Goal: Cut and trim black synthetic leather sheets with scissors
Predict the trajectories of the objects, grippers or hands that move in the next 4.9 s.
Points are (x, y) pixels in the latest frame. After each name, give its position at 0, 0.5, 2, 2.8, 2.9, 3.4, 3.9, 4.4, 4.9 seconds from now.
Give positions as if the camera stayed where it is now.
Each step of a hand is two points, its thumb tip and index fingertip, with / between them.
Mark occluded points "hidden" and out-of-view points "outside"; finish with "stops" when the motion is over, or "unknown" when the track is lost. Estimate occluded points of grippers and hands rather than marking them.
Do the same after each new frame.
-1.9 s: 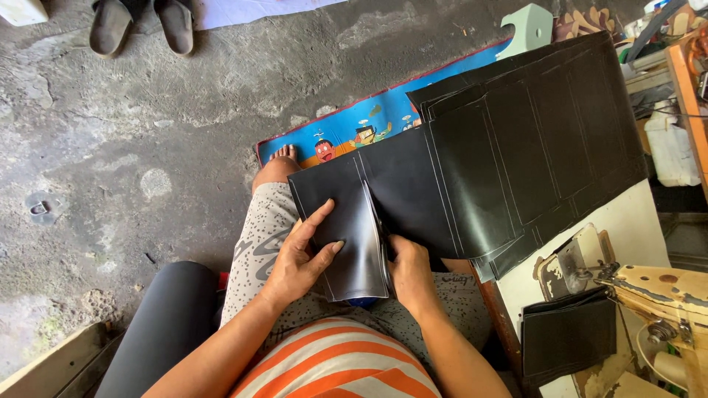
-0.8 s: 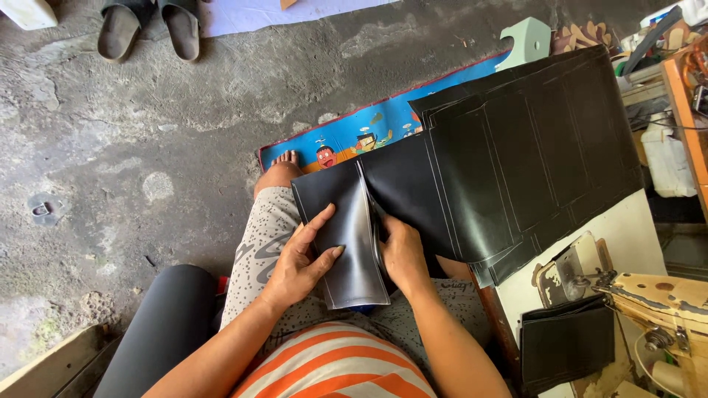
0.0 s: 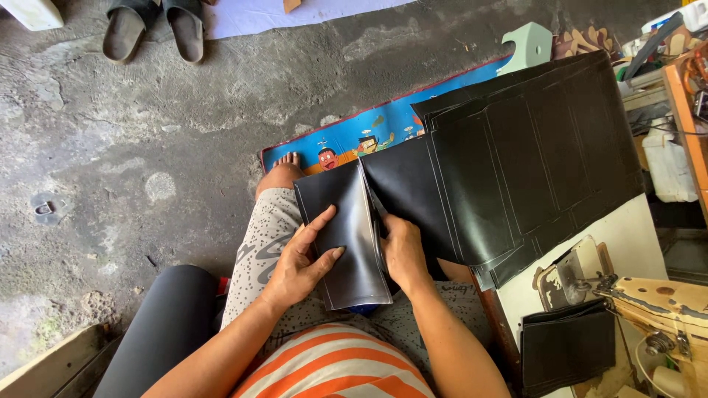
black-handled metal scissors: (375, 216) (410, 219) (448, 349) (438, 345) (440, 346) (439, 348) (444, 349) (444, 350) (446, 361)
black leather rectangle: (343, 234) (350, 264) (453, 229) (468, 241) (467, 241) (459, 237) (443, 234) (453, 241) (471, 264)
left hand: (339, 251)/(332, 207) (327, 288)/(349, 250) (451, 295)/(444, 287) (472, 302)/(478, 293) (470, 302)/(476, 293) (458, 304)/(463, 293) (438, 302)/(445, 293) (435, 299)/(441, 284) (452, 323)/(463, 304)
right hand: (369, 227)/(376, 238) (405, 227)/(377, 236) (433, 351)/(435, 344) (427, 343)/(423, 345) (430, 342)/(426, 350) (429, 341)/(428, 363) (434, 337)/(434, 357) (434, 341)/(431, 361) (430, 354)/(435, 370)

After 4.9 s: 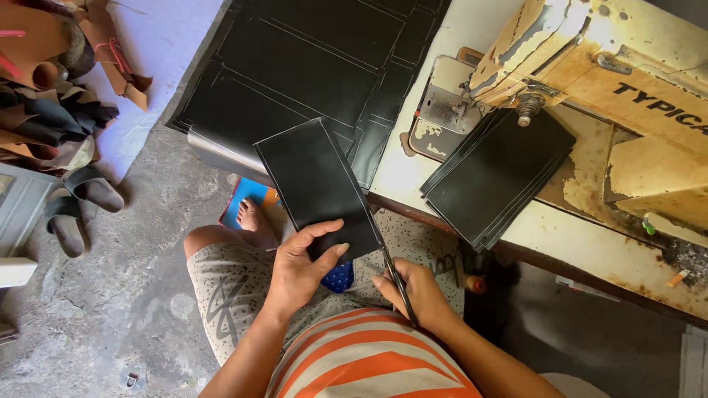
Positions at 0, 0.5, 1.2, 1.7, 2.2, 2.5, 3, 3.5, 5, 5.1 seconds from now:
black leather rectangle: (316, 190) (319, 196) (324, 204) (327, 209) (329, 216) (327, 216) (332, 222) (332, 224) (342, 241) (342, 241)
left hand: (344, 248)/(341, 225) (346, 255)/(343, 227) (346, 256)/(344, 227) (349, 261)/(347, 231) (346, 259)/(343, 227) (344, 261)/(338, 224) (348, 269)/(345, 232) (348, 270)/(343, 231) (346, 262)/(344, 225) (347, 264)/(345, 225)

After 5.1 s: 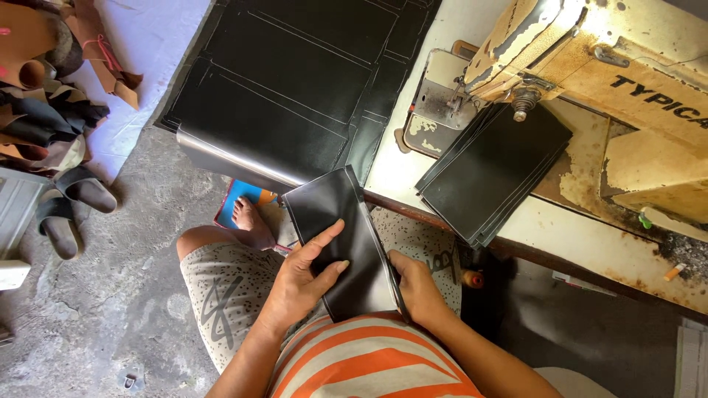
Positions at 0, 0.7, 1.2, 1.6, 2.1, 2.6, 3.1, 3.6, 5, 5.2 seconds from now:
black-handled metal scissors: (394, 274) (394, 274) (396, 276) (394, 276) (395, 271) (397, 273) (396, 268) (396, 268) (491, 286) (652, 211)
black leather rectangle: (338, 242) (342, 245) (342, 245) (343, 248) (351, 255) (351, 255) (352, 262) (353, 262) (398, 273) (502, 215)
left hand: (343, 264)/(341, 225) (344, 267)/(343, 226) (340, 259)/(340, 225) (340, 262)/(337, 221) (348, 270)/(347, 228) (346, 265)/(347, 228) (348, 273)/(348, 228) (350, 271)/(349, 227) (323, 252)/(335, 239) (413, 240)/(431, 230)
right hand: (381, 281)/(389, 283) (381, 280)/(385, 284) (382, 283)/(389, 288) (371, 285)/(386, 284) (377, 276)/(387, 282) (383, 277)/(388, 284) (378, 271)/(383, 273) (382, 270)/(390, 277) (462, 299)/(457, 287) (592, 198)/(613, 205)

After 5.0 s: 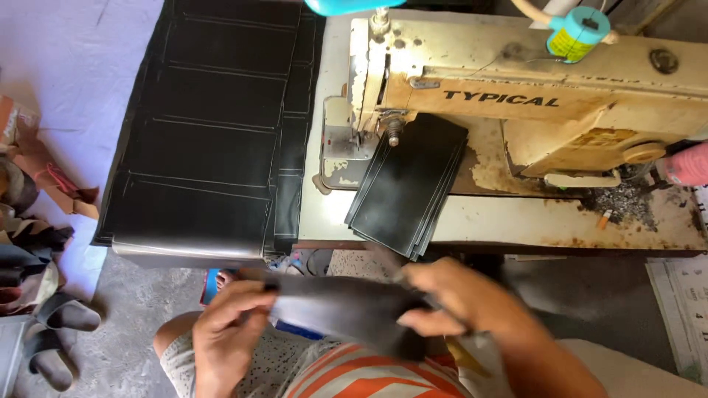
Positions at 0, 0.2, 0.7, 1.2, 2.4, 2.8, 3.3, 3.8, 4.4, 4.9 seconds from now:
black-handled metal scissors: (426, 294) (521, 188) (477, 233) (489, 222) (325, 302) (304, 314) (296, 315) (290, 313) (294, 311) (280, 314)
black leather rectangle: (345, 310) (419, 226) (403, 196) (400, 189) (412, 182) stops
black leather rectangle: hidden hidden hidden hidden (165, 299) (177, 324) (180, 324) (175, 325) stops
large marked black leather sheet: (210, 127) (210, 127) (210, 127) (210, 127) (157, 179) (173, 203) (173, 201) (169, 205) (161, 206) (161, 208)
left hand: (273, 313)/(276, 297) (349, 275)/(361, 260) (377, 242)/(376, 221) (374, 234)/(375, 211) (215, 319)/(134, 335) (225, 349)/(206, 332) (238, 352)/(224, 336) stops
right hand: (403, 316)/(399, 305) (475, 191)/(492, 192) (453, 250)/(471, 250) (453, 231)/(462, 238) (327, 335)/(333, 316) (301, 341)/(309, 323) (287, 341)/(298, 322) (285, 339)/(301, 325) (290, 330)/(318, 318) (273, 334)/(299, 325)

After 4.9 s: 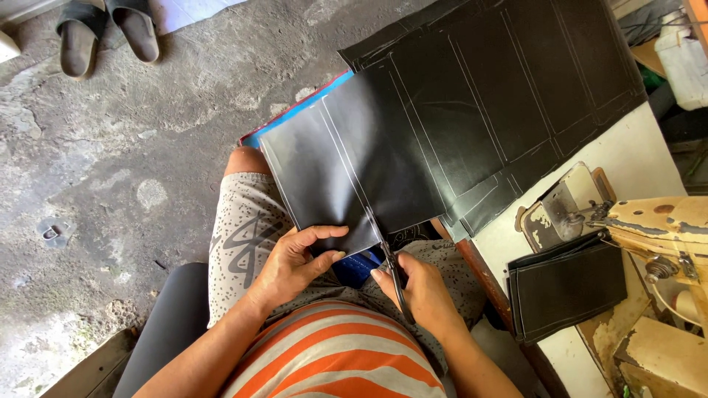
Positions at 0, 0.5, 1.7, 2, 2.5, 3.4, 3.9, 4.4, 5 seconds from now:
black-handled metal scissors: (392, 263) (393, 262) (383, 247) (384, 247) (379, 242) (376, 250) (372, 244) (372, 243) (360, 217)
black leather rectangle: (319, 182) (318, 182) (315, 191) (314, 191) (312, 197) (308, 203) (305, 208) stops
large marked black leather sheet: (473, 119) (473, 116) (473, 109) (474, 110) (471, 108) (472, 105) (469, 104) (470, 103) (475, 104)
left hand: (340, 255)/(346, 235) (339, 253)/(344, 225) (333, 245)/(323, 195) (329, 239)/(321, 196) (326, 239)/(317, 194) (319, 232)/(310, 193) (314, 234)/(307, 195) stops
right hand: (374, 271)/(395, 286) (377, 268)/(403, 287) (365, 256)/(379, 264) (367, 254)/(379, 268) (363, 257)/(386, 267) (357, 262)/(366, 260) (376, 265)/(361, 250) (373, 258)/(369, 256) (347, 240)/(357, 233)

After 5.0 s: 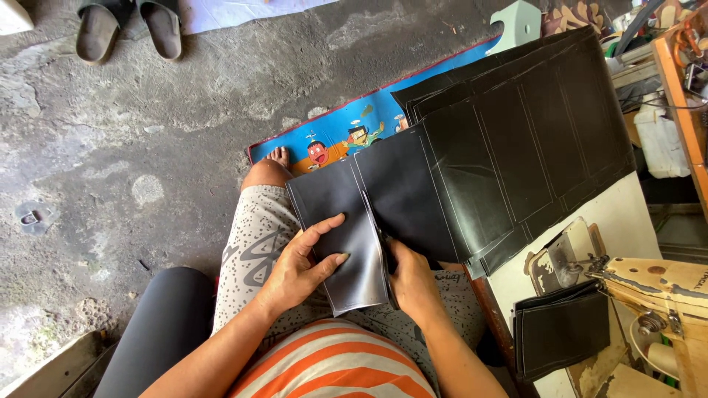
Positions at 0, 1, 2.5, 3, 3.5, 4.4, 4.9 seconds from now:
black-handled metal scissors: (384, 245) (378, 230) (371, 212) (444, 216) (609, 362) (469, 358) (438, 347)
black leather rectangle: (337, 232) (336, 234) (338, 238) (376, 254) (494, 303) (433, 322) (389, 320)
left hand: (339, 257)/(338, 217) (339, 257)/(336, 214) (338, 263)/(332, 216) (360, 299)/(347, 214) (421, 302)/(427, 244) (458, 316)/(454, 320) (403, 312)/(411, 320)
right hand: (369, 266)/(379, 260) (366, 250)/(378, 250) (365, 223)/(367, 229) (409, 227)/(411, 227) (553, 329)/(558, 333) (448, 374)/(456, 358) (429, 368)/(440, 353)

